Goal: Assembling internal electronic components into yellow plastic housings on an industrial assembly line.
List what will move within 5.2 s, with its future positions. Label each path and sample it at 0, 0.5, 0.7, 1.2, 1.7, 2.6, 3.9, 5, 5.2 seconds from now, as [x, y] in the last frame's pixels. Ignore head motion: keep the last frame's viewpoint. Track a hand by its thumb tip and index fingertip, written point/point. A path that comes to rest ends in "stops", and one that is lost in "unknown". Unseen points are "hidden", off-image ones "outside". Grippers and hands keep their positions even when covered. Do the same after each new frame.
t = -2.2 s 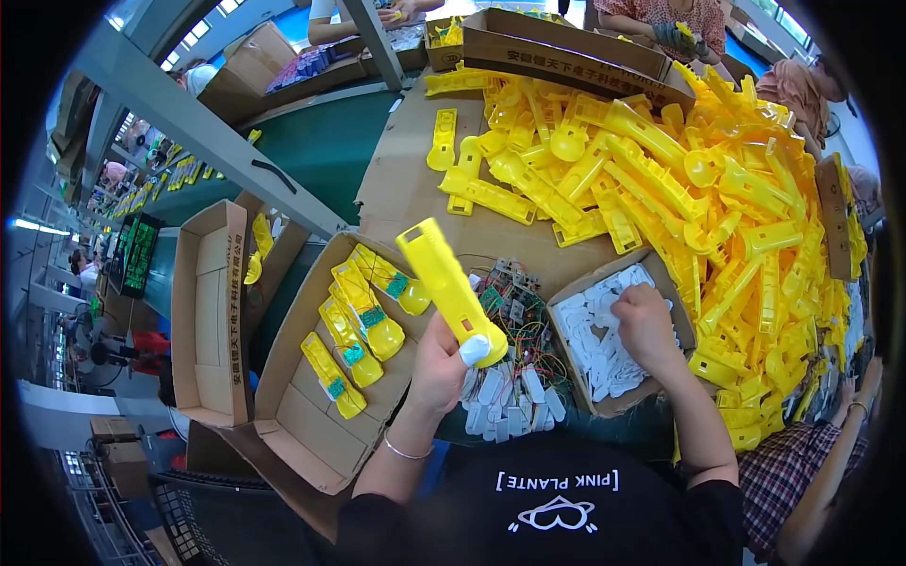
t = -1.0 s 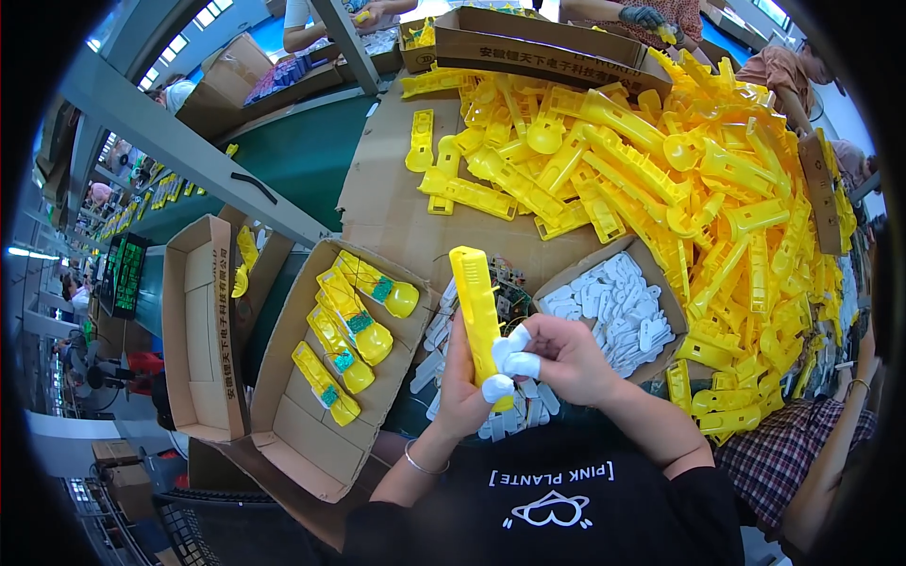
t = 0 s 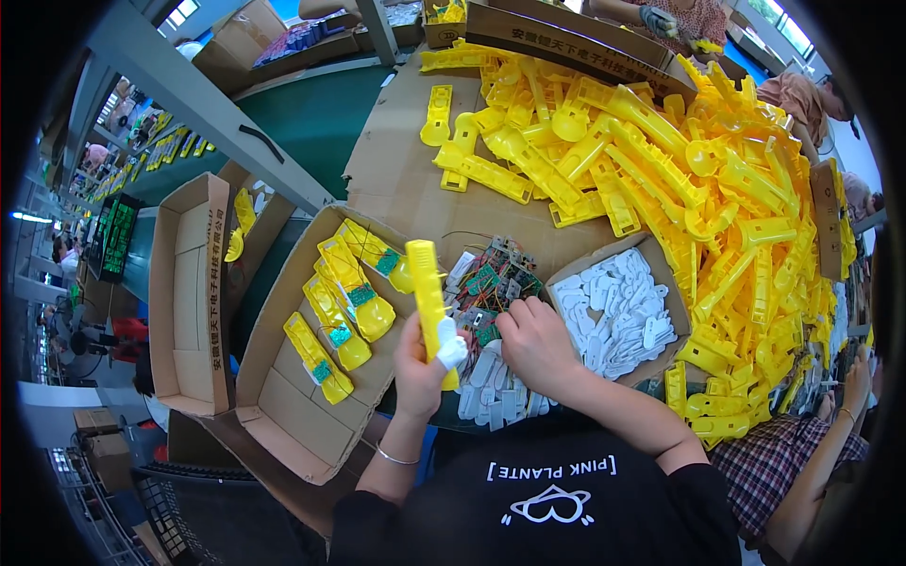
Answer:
yellow plastic housing: [430, 308] [439, 310] [434, 308] [436, 300] [438, 293] [471, 268] [488, 264] [515, 290] [518, 296]
small white plastic piece: [447, 334] [453, 332] [450, 334] [453, 336] [462, 329] [452, 301] [470, 319] [486, 340] [487, 346]
green circuit board with wires: hidden [521, 343] [528, 336] [529, 334] [517, 309] [475, 316] [499, 327] [510, 354] [512, 358]
left hand: [461, 345]/[441, 309] [463, 342]/[452, 309] [464, 345]/[447, 306] [466, 346]/[464, 289] [486, 345]/[469, 279] [446, 308]/[483, 279] [505, 331]/[492, 278] [517, 352]/[506, 305] [519, 356]/[505, 308]
right hand: [511, 339]/[508, 329] [533, 353]/[543, 337] [558, 330]/[556, 319] [544, 334]/[545, 306] [526, 310]/[534, 296] [503, 308]/[496, 297] [530, 342]/[542, 310] [531, 353]/[532, 326] [530, 358]/[533, 329]

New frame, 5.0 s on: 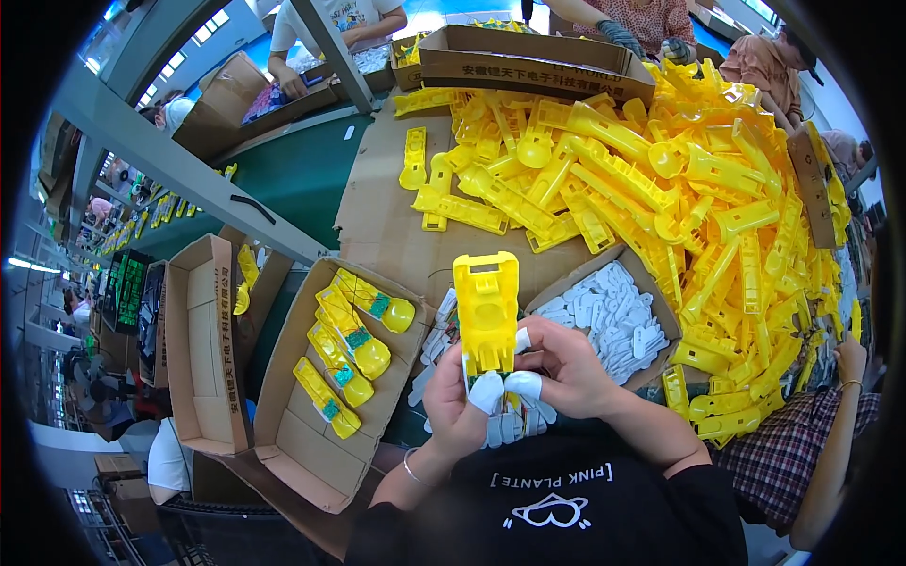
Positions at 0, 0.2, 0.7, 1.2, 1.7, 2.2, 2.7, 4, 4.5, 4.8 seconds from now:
yellow plastic housing: [487, 323] [490, 328] [503, 316] [494, 312] [491, 302] [440, 293] [405, 278] [458, 319] [493, 343] [501, 367]
small white plastic piece: [464, 371] [466, 376] [481, 369] [479, 367] [478, 357] [421, 321] [405, 315] [455, 371] [471, 389] [470, 405]
green circuit board with wires: [488, 382] [490, 385] [493, 380] [491, 373] [493, 365] [445, 332] [426, 319] [475, 372] [484, 395] [485, 416]
left hand: [494, 379]/[481, 337] [495, 382]/[480, 340] [510, 385]/[486, 317] [510, 380]/[483, 319] [505, 374]/[481, 312] [406, 322]/[462, 291] [415, 322]/[413, 286] [492, 376]/[472, 334] [494, 402]/[484, 349] [500, 434]/[496, 356]
right hand: [508, 379]/[506, 354] [507, 384]/[506, 357] [505, 375]/[498, 323] [497, 373]/[491, 328] [496, 363]/[489, 315] [491, 405]/[475, 361] [527, 368]/[525, 348] [510, 383]/[516, 351] [538, 312]/[520, 283] [516, 316]/[509, 292]

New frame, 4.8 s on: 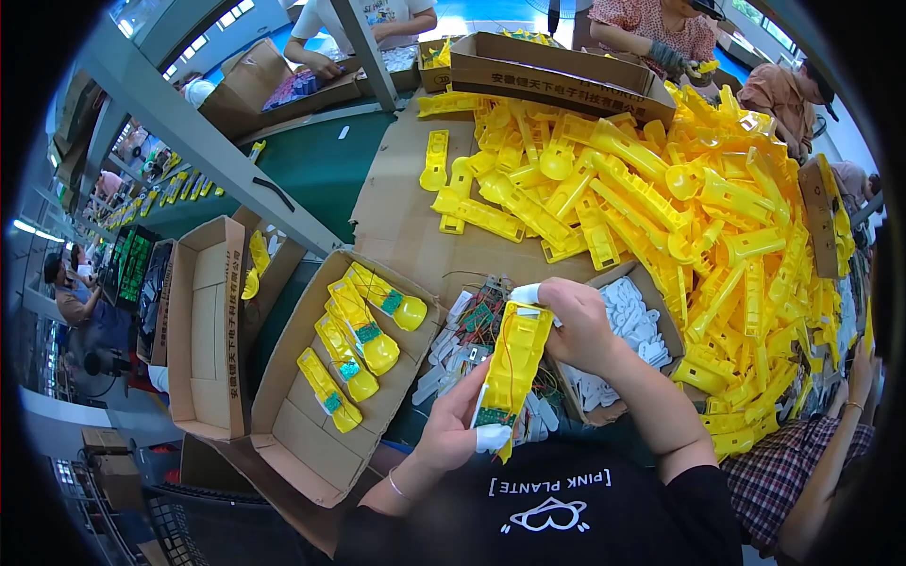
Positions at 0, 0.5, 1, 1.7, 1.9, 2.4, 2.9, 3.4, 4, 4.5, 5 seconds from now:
yellow plastic housing: [512, 371] [476, 361] [335, 354] [328, 368] stops
yellow plastic housing: [524, 208] [524, 208] [497, 230] [456, 300] [463, 311] [479, 326] [490, 326] [480, 343] [486, 338] [444, 341] [451, 328]
small white plastic piece: [478, 406] [455, 401] hidden hidden hidden hidden hidden hidden hidden hidden hidden
green circuit board with wires: [494, 417] [469, 408] [406, 400] [332, 385] stops
small white plastic piece: hidden hidden hidden hidden hidden hidden hidden [588, 304] [507, 372] [456, 366] [464, 362]
left hand: [507, 437]/[506, 360] [479, 420]/[477, 361] [379, 359]/[337, 331] [478, 350]/[479, 318] [481, 360]/[475, 324] [510, 372]/[505, 333] [512, 377]/[482, 326] [501, 379]/[453, 332] [518, 395]/[472, 329] [467, 377]/[459, 344] [475, 372]/[475, 327]
right hand: [529, 322]/[526, 298] [499, 327]/[495, 305] [528, 263]/[516, 223] [596, 339]/[589, 327] [611, 325]/[608, 309] [597, 340]/[597, 325] [581, 331]/[567, 322] [597, 313]/[588, 299] [508, 379]/[515, 363] [533, 351]/[530, 340] [543, 353]/[544, 337]

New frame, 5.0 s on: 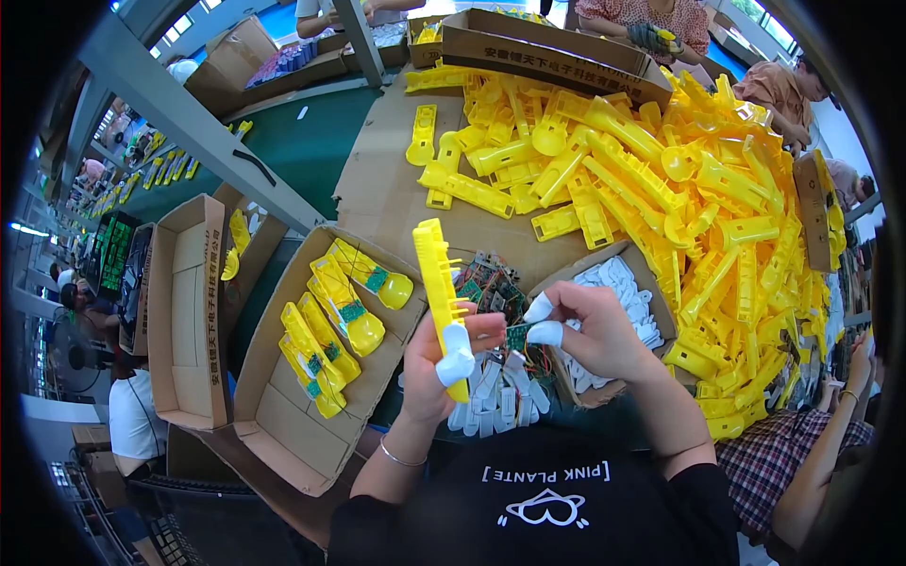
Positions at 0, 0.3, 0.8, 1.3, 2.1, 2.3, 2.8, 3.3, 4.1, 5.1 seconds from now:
yellow plastic housing: [442, 304] [468, 318] [468, 297] [460, 292] [481, 280] [468, 291] [442, 246] [461, 269] [472, 281] [507, 338]
small white plastic piece: [456, 340] [494, 368] [445, 332] [440, 324] [467, 332] [451, 347] [429, 298] [448, 324] [471, 342] [474, 381]
green circuit board with wires: [517, 337] [516, 327] [474, 350] [466, 343] [486, 343] [480, 355] [448, 295] [476, 329] [492, 344] [487, 397]
left hand: [467, 350]/[467, 303] [498, 371]/[473, 316] [428, 335]/[471, 303] [430, 332]/[464, 298] [496, 349]/[487, 300] [489, 354]/[486, 315] [438, 301]/[412, 236] [494, 336]/[475, 289] [510, 345]/[485, 309] [507, 401]/[504, 344]
right hand: [538, 331]/[540, 314] [528, 325]/[533, 310] [489, 346]/[493, 332] [498, 341]/[494, 332] [510, 360]/[510, 343] [517, 373]/[515, 312] [558, 324]/[544, 323] [541, 311]/[557, 289] [506, 360]/[515, 329] [532, 325]/[519, 280]

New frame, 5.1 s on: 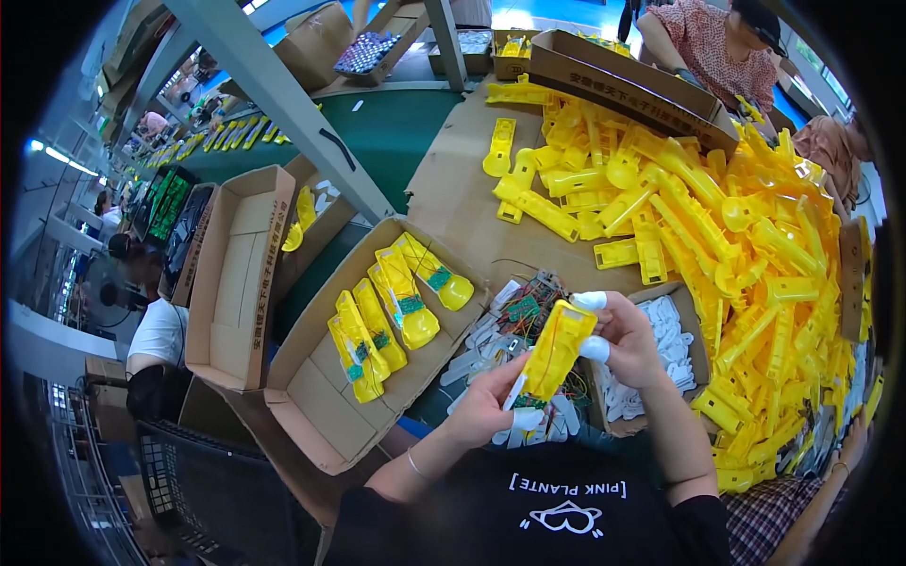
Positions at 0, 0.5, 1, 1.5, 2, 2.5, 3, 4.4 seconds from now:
yellow plastic housing: [555, 354] [354, 300] [384, 312] stops
yellow plastic housing: [650, 248] [640, 236] [618, 324] [554, 306] [538, 307] [538, 309] [549, 320] [458, 306]
small white plastic piece: [515, 391] [347, 318] hidden hidden hidden hidden hidden hidden
green circuit board with wires: [529, 405] [451, 363] [387, 325] stops
small white plastic piece: hidden hidden hidden hidden hidden hidden [556, 357] [466, 334]
left hand: [542, 414]/[548, 360] [372, 315]/[340, 288] [553, 352]/[556, 306] [544, 352]/[551, 323] [545, 360]/[533, 308] [552, 368]/[516, 300] [566, 384]/[526, 307] [481, 344]/[468, 306]
right hand: [578, 346]/[574, 302] [633, 274]/[646, 241] [632, 328]/[625, 287] [623, 340]/[624, 331] [641, 340]/[641, 327] [624, 341]/[626, 325] [559, 354]/[572, 337] [549, 351]/[544, 338]

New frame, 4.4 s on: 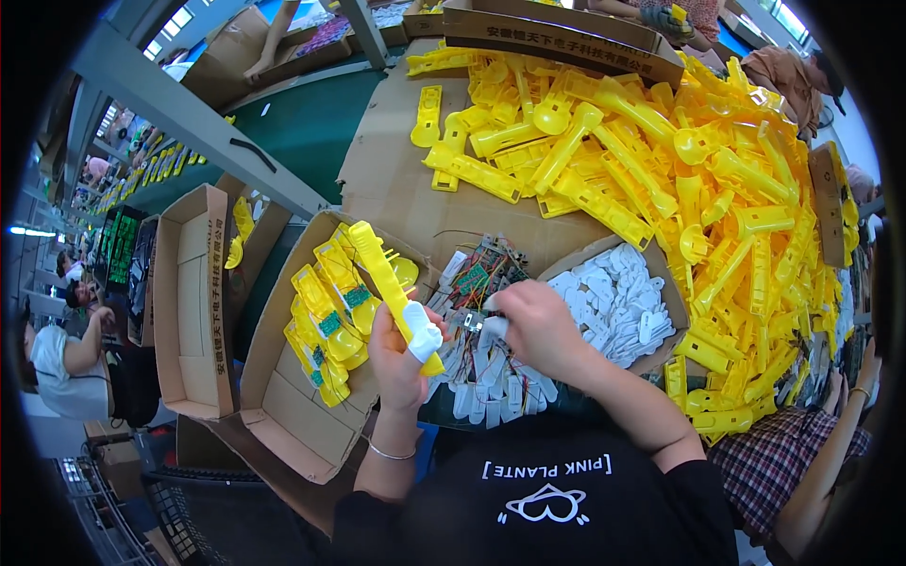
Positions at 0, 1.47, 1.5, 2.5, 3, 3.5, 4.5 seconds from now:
yellow plastic housing: [392, 293] [474, 275] [473, 275] [457, 268] [478, 263] [486, 297] [456, 241]
small white plastic piece: [415, 318] [453, 313] [452, 313] [441, 310] [473, 319] [464, 359] [436, 301]
green circuit board with wires: [471, 321] [477, 331] [476, 332] [465, 330] [485, 333] [488, 364] [457, 300]
left hand: [432, 327]/[413, 288] [443, 320]/[480, 281] [441, 320]/[477, 281] [433, 322]/[470, 286] [482, 336]/[489, 291] [499, 359]/[488, 315] [450, 298]/[431, 239]
right hand: [510, 320]/[502, 307] [502, 322]/[508, 307] [499, 323]/[505, 308] [496, 349]/[492, 330] [511, 349]/[509, 334] [514, 366]/[519, 323] [547, 340]/[537, 322]

